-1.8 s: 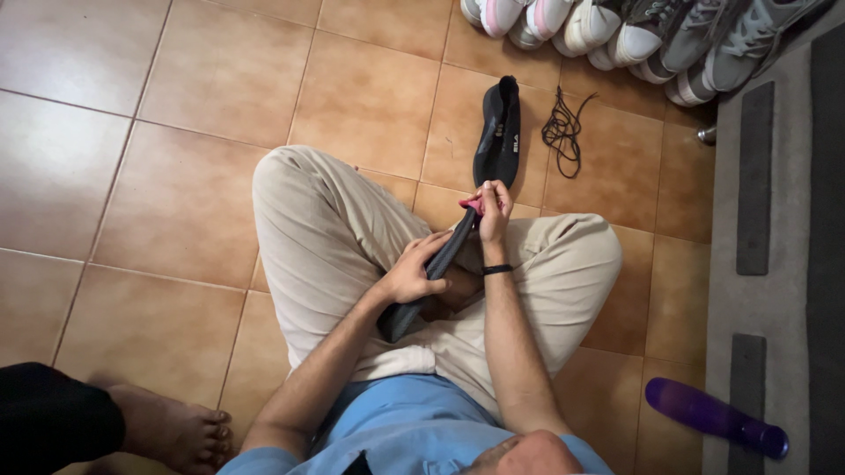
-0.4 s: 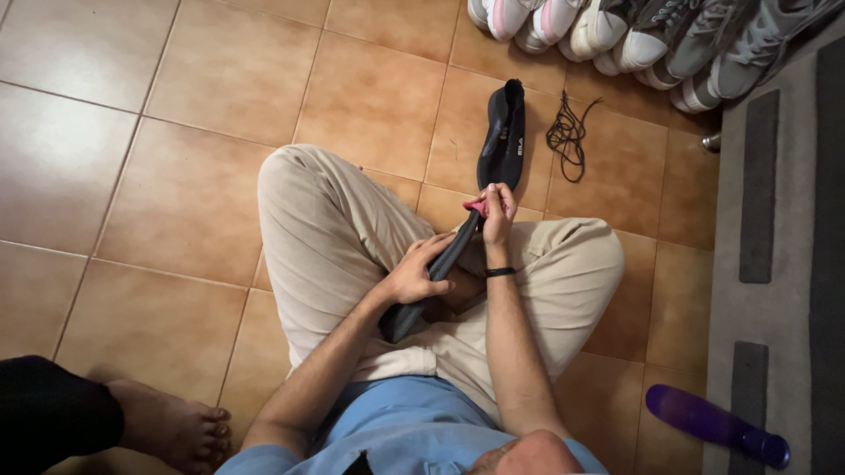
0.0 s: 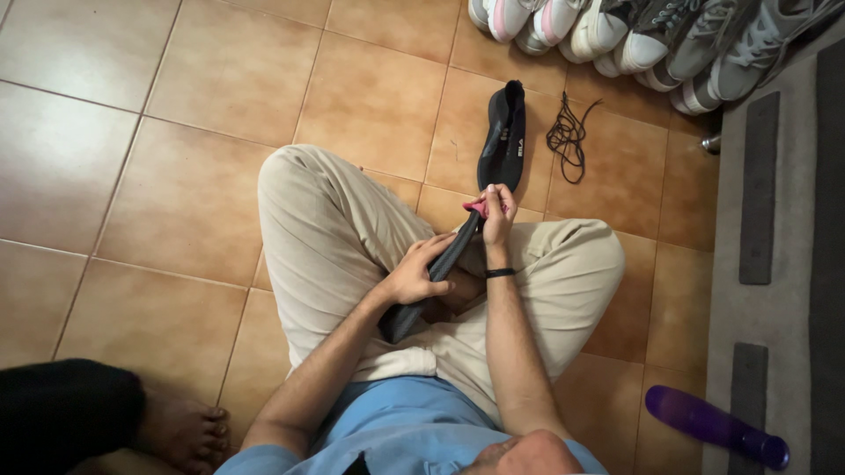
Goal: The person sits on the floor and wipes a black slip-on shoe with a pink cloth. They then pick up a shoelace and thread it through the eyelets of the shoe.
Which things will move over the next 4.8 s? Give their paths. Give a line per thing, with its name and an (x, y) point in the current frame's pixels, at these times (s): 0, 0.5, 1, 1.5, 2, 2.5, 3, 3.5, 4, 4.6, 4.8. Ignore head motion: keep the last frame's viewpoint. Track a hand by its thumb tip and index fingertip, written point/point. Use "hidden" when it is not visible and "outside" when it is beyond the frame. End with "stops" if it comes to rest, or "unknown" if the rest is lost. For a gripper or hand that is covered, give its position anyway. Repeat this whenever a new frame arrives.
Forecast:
pink cloth: (477, 207) (467, 211) (468, 208) (469, 207) (468, 248) (470, 217) (471, 218) (474, 217) stops
left hand: (449, 289)/(457, 233) (448, 287)/(458, 234) (446, 288)/(456, 238) (445, 286)/(453, 239) (447, 282)/(455, 240) (448, 280)/(457, 232) (452, 281)/(456, 235) (409, 286)/(406, 276) (484, 130)/(499, 111) (414, 278)/(407, 267) (410, 282)/(416, 266)
right hand: (493, 185)/(484, 196) (479, 197)/(474, 209) (476, 190)/(472, 200) (474, 186)/(474, 201) (456, 224)/(456, 238) (471, 198)/(466, 211) (477, 200)/(474, 215) (479, 199)/(477, 212) (484, 201)/(482, 215) stops

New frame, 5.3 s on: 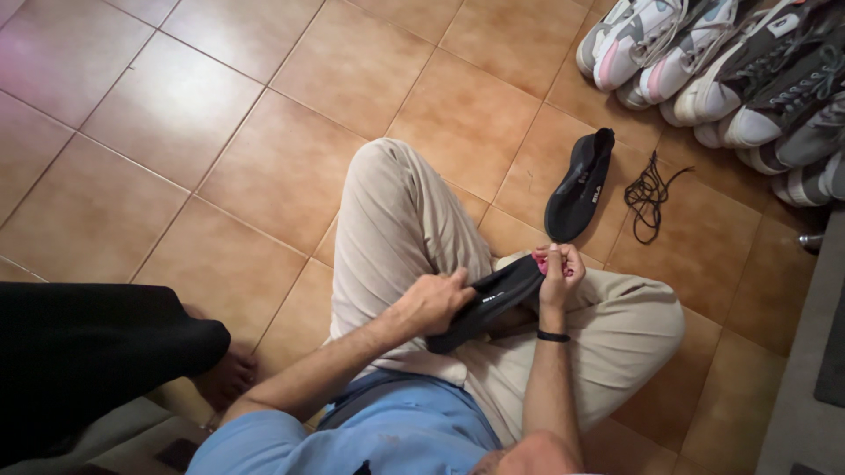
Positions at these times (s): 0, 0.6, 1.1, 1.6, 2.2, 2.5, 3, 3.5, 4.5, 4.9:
black slip-on shoe: (488, 302) (484, 306) (485, 304) (486, 301) (485, 302) (483, 304) (483, 298) (470, 300) (477, 295) (480, 293)
pink cloth: (543, 263) (543, 267) (541, 269) (540, 268) (540, 269) (539, 270) (537, 268) (509, 263) (524, 265) (523, 271)
left hand: (456, 307)/(464, 298) (436, 307)/(452, 302) (464, 303)/(458, 298) (464, 296)/(454, 288) (460, 309)/(454, 241) (464, 317)/(462, 249) (464, 351)/(484, 292) (457, 339)/(473, 291) (459, 341)/(477, 294) (460, 339)/(479, 294)
right hand: (556, 245)/(550, 257) (555, 250)/(548, 261) (551, 250)/(545, 261) (551, 251)/(544, 262) (550, 253)/(542, 262) (550, 255)/(543, 265) (547, 251)/(539, 260) (516, 254)/(514, 261) (530, 256)/(526, 266) (527, 261)/(525, 274)

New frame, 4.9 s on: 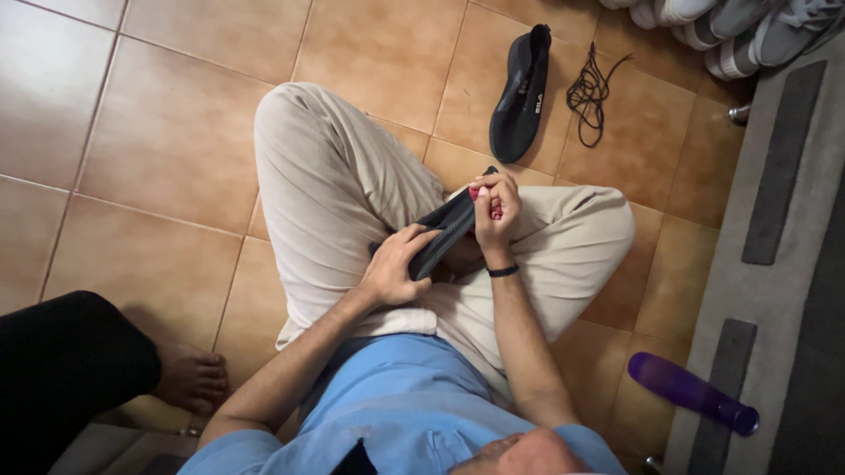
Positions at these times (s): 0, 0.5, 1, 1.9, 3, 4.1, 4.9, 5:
black slip-on shoe: (438, 231) (441, 230) (443, 237) (442, 235) (438, 225) (459, 193) stops
pink cloth: (481, 198) (485, 199) (487, 197) (490, 217) (463, 189) (427, 222) (474, 201) (483, 200)
left hand: (426, 283)/(438, 232) (429, 283)/(440, 230) (441, 289)/(440, 217) (427, 294)/(443, 235) (445, 259)/(436, 212) (441, 245)/(429, 201) (429, 242)/(430, 205) (430, 240)/(432, 210)
right hand: (484, 187)/(482, 201) (488, 187)/(488, 203) (491, 187)/(484, 190) (481, 200)/(484, 215) (459, 188)/(461, 194) (426, 231)/(427, 227) (470, 200)/(473, 211) (483, 195)/(487, 210)

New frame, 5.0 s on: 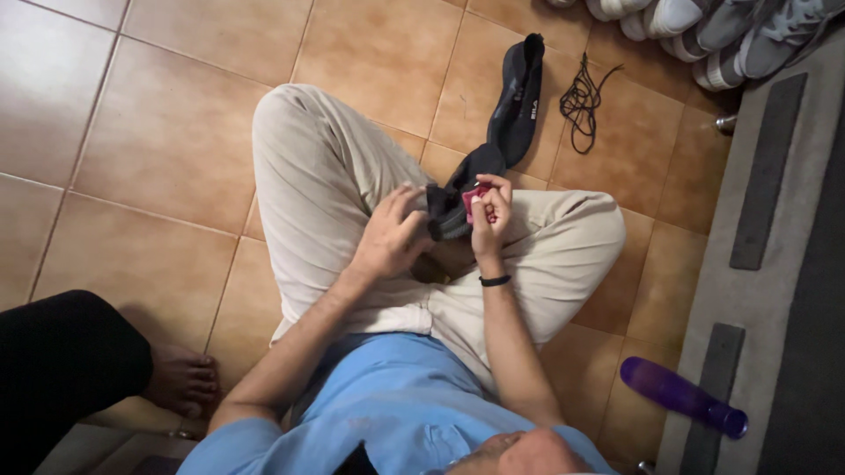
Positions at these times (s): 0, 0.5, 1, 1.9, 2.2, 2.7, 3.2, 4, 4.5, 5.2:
black slip-on shoe: (458, 193) (470, 191) (468, 182) (437, 59) (442, 70) (440, 78) (443, 79) (442, 79) (449, 89) (452, 91)
pink cloth: (475, 202) (490, 212) (585, 145) (550, 142) stops
left hand: (424, 242)/(426, 212) (452, 227)/(446, 182) (459, 198)/(452, 187) (435, 102)/(434, 81) (425, 68)/(397, 27) (450, 122)/(427, 79) (442, 130)/(422, 75) (433, 110)/(417, 64) (431, 108)/(422, 65) (439, 90)/(444, 77)
right hand: (475, 197)/(479, 211) (504, 201)/(496, 208) (570, 129)/(575, 142) (459, 110)/(458, 95) (439, 106)/(456, 84) (453, 125)/(449, 93) (443, 128)/(452, 99) (440, 109)/(445, 89) (457, 108)/(467, 84) (460, 113)/(472, 86)

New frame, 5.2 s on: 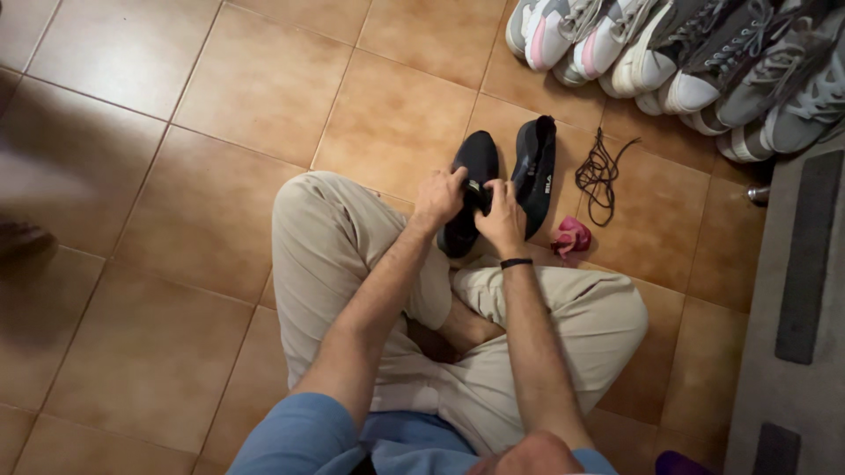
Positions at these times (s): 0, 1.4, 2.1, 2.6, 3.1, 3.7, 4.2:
black slip-on shoe: (470, 189) (472, 203) (469, 208) (464, 206) (468, 200) (466, 190) (466, 190)
black shoelace: (597, 173) (597, 173) (597, 173) (596, 174) (603, 170) (500, 206) (502, 211)
left hand: (459, 187)/(463, 176) (460, 200)/(466, 181) (459, 205)/(473, 194) (458, 203)/(472, 193) (478, 210)/(477, 186) (487, 207)/(485, 203) (488, 208)/(483, 216)
right hand: (478, 208)/(488, 186) (478, 208)/(481, 183) (619, 203)/(627, 196) (578, 208)/(592, 208) (622, 180)/(629, 178) (507, 202)/(507, 202) (515, 201)/(516, 200)

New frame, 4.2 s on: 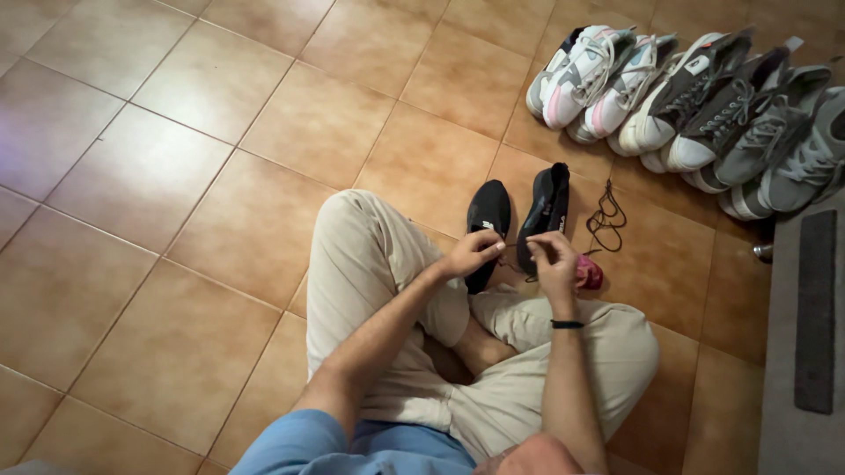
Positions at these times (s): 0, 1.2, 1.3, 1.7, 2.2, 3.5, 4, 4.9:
black shoelace: (516, 251) (633, 239) (637, 242) (595, 253) (583, 237) (598, 260) (604, 271) (599, 268)
left hand: (504, 247)/(498, 255) (469, 204)/(472, 210) (467, 200)/(467, 206) (498, 225)/(498, 220) (491, 218)/(490, 216) (471, 231)/(483, 210) (474, 247)/(470, 227) (464, 242)/(467, 226)
right hand: (529, 242)/(530, 241) (742, 260)/(746, 263) (771, 273)/(770, 282) (504, 234)/(514, 211) (494, 226)/(496, 215) (525, 232)/(527, 232) (517, 244)/(512, 240) (505, 257)/(518, 249)

